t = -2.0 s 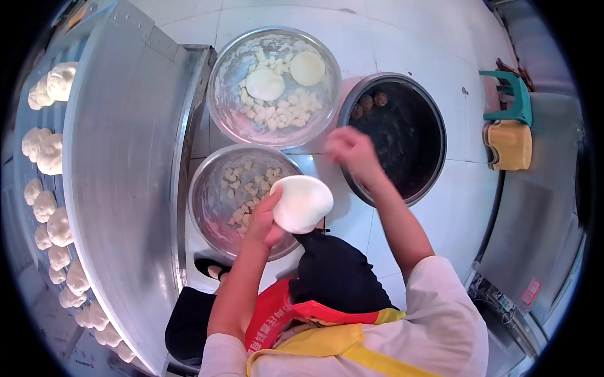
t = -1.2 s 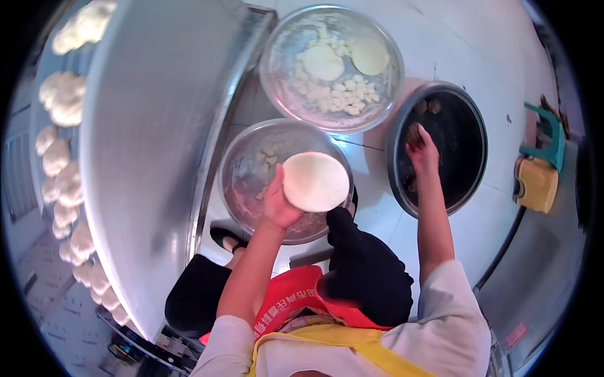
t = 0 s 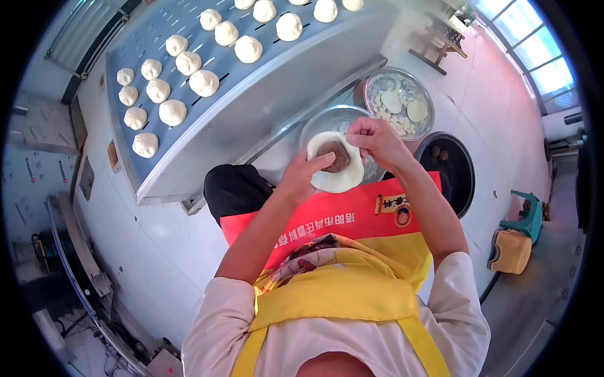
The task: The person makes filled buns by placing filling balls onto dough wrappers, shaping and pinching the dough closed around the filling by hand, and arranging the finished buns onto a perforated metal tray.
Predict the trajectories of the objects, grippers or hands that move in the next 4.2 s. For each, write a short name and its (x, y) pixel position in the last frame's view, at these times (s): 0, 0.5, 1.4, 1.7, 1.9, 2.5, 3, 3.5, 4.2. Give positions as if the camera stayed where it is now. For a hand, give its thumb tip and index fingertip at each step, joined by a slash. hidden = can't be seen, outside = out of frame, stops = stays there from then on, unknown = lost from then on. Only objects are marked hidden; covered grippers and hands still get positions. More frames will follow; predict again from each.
white dough wrapper / filled bun: (337, 168) (332, 165) (334, 162) (334, 166) (329, 149) (332, 155) (331, 153) (332, 156) (337, 159)
left hand: (331, 153)/(337, 141) (334, 156)/(331, 140) (335, 147)/(330, 138) (336, 154)/(333, 140) (328, 145)/(325, 130) (329, 149)/(329, 137) (329, 148)/(328, 139) (335, 148)/(335, 133) (321, 143)/(332, 142)
right hand: (349, 137)/(350, 140) (342, 144)/(346, 144) (347, 147)/(350, 143) (343, 152)/(345, 147) (348, 140)/(351, 138) (345, 155)/(347, 150) (344, 151)/(347, 147) (343, 157)/(348, 149) (349, 156)/(351, 152)

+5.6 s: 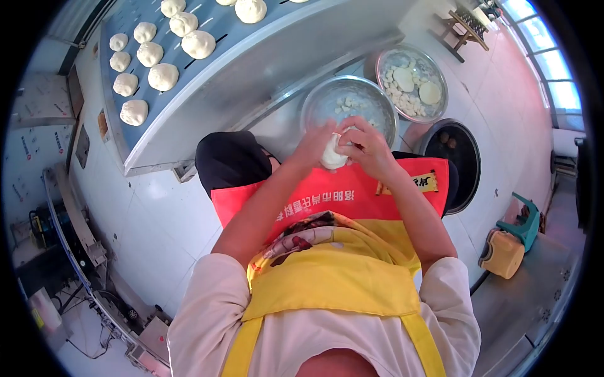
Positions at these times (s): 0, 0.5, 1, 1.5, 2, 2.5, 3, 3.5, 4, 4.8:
white dough wrapper / filled bun: (333, 153) (337, 152) (357, 157) (359, 161) (360, 154) (359, 153) (356, 154) (353, 153) (353, 150) (354, 147)
left hand: (329, 116)/(343, 134) (330, 116)/(347, 140) (358, 121)/(373, 142) (349, 120)/(374, 135) (346, 117)/(373, 132) (343, 118)/(369, 127) (335, 121)/(354, 123) (340, 126)/(357, 124) (345, 130)/(358, 127) (352, 122)/(362, 124)
right hand: (340, 149)/(344, 146) (340, 142)/(342, 132) (345, 152)/(356, 129) (350, 157)/(351, 140) (346, 155)/(353, 128) (344, 151)/(351, 129) (343, 144)/(342, 127) (340, 145)/(340, 125) (337, 138)/(347, 109) (339, 140)/(333, 125)

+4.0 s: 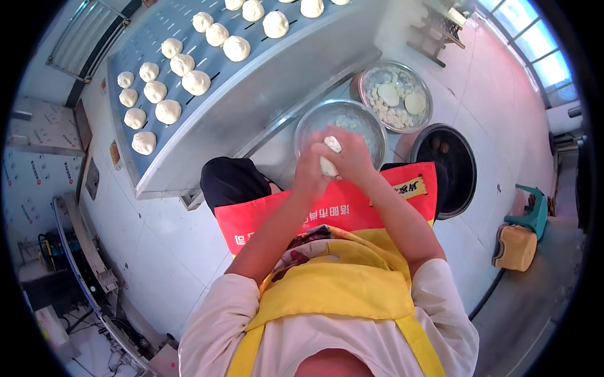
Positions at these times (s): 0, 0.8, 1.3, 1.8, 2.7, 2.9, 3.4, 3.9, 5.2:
white dough wrapper / filled bun: (329, 158) (328, 155) (323, 150) (315, 152) (321, 131) (325, 127) (321, 133) (335, 132) (327, 134)
left hand: (320, 142)/(333, 139) (323, 133)/(335, 135) (305, 124)/(326, 128) (298, 125)/(322, 132) (318, 145)/(337, 136) (329, 138)/(329, 118) (288, 113)/(330, 119) (296, 114)/(336, 115) (294, 107)/(335, 124)
right hand: (312, 148)/(319, 124) (312, 149)/(308, 139) (309, 144)/(313, 117) (315, 147)/(328, 141) (330, 120)/(336, 129) (359, 88)/(359, 99) (356, 120)/(358, 121) (325, 158)/(329, 111) (317, 152)/(321, 114)

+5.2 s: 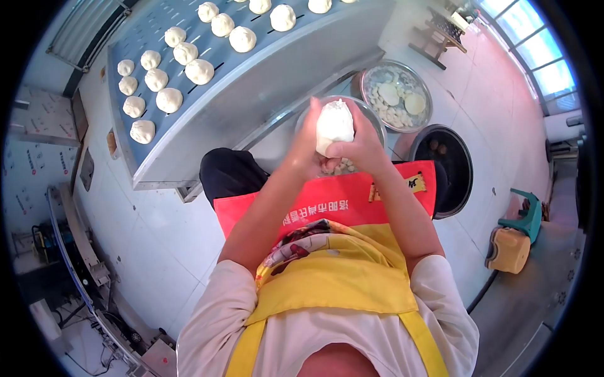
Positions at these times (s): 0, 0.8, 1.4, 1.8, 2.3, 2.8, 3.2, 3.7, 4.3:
white dough wrapper / filled bun: (335, 126) (328, 126) (326, 133) (279, 155) (262, 150) (253, 140) (234, 155) (221, 163) (216, 154)
left hand: (304, 98)/(343, 117) (306, 96)/(340, 108) (297, 104)/(332, 112) (233, 138)/(285, 128) (221, 129)/(269, 122) (222, 120)/(252, 116) (196, 139)/(237, 126) (178, 151)/(222, 129) (178, 148)/(215, 127)
right hand: (326, 143)/(329, 107) (313, 147)/(323, 102) (306, 149)/(314, 106) (266, 182)/(269, 130) (252, 173)/(254, 124) (241, 162)/(239, 118) (226, 187)/(213, 142) (221, 202)/(196, 135) (201, 153)/(197, 132)

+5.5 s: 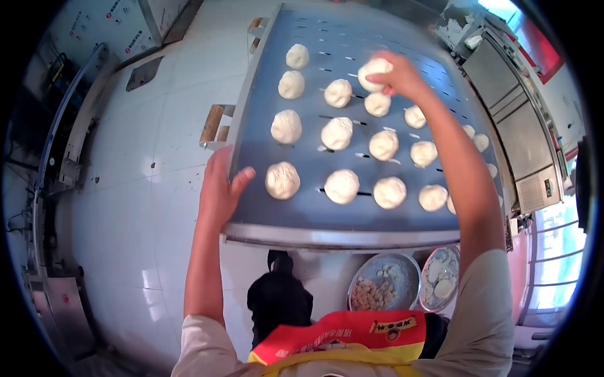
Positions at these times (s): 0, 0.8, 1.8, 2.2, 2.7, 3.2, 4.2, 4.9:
white dough wrapper / filled bun: (375, 74) (336, 66) (337, 63) (337, 63) (337, 63) hidden hidden hidden
round white dough wrapper: (435, 270) (435, 270) (435, 270) (435, 270) (435, 270) (435, 269) (449, 280) (445, 287)
cluster of small dough scraps: hidden hidden hidden hidden (421, 277) (421, 277) (442, 274) (437, 274)
left hand: (247, 170)/(230, 147) (253, 187)/(246, 160) (249, 188)/(245, 162) (244, 187)/(238, 163) (437, 308)/(438, 299) (404, 296)/(401, 293) (443, 270)/(444, 274) (446, 286)/(443, 284)
right hand: (369, 77)/(371, 62) (336, 70)/(330, 61) (329, 34)/(343, 31) (498, 158)/(501, 138) (458, 317)/(455, 317) (435, 273)/(435, 281) (439, 288)/(445, 286) (449, 280)/(449, 277)

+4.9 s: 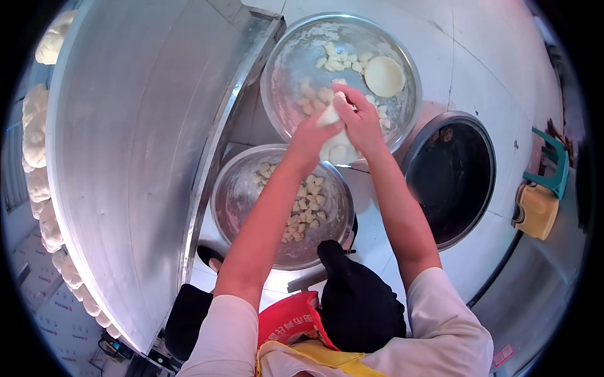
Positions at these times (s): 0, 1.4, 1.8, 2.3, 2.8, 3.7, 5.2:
round white dough wrapper: (335, 130) (315, 102) (301, 109) (267, 191) (241, 223) (311, 226) outside
round cream dough wrapper: (384, 76) (384, 76) (384, 76) (379, 82) (373, 114) (313, 205) (223, 358)
brown filling ball: (434, 136) (434, 136) (434, 136) (434, 136) (434, 136) (434, 136) outside
cluster of small dough scraps: (319, 98) (344, 118) (374, 90) (330, 107) (330, 107) (330, 107) hidden
left hand: (340, 121)/(340, 111) (297, 102)/(308, 91) (277, 116)/(290, 100) (224, 196)/(255, 169) (204, 225)/(233, 194) (247, 206)/(308, 165) outside/(224, 369)
right hand: (336, 100)/(336, 87) (329, 121)/(339, 110) (374, 85)/(368, 86) (385, 65)/(386, 65) (384, 127)/(382, 105) (366, 228)/(361, 204) outside

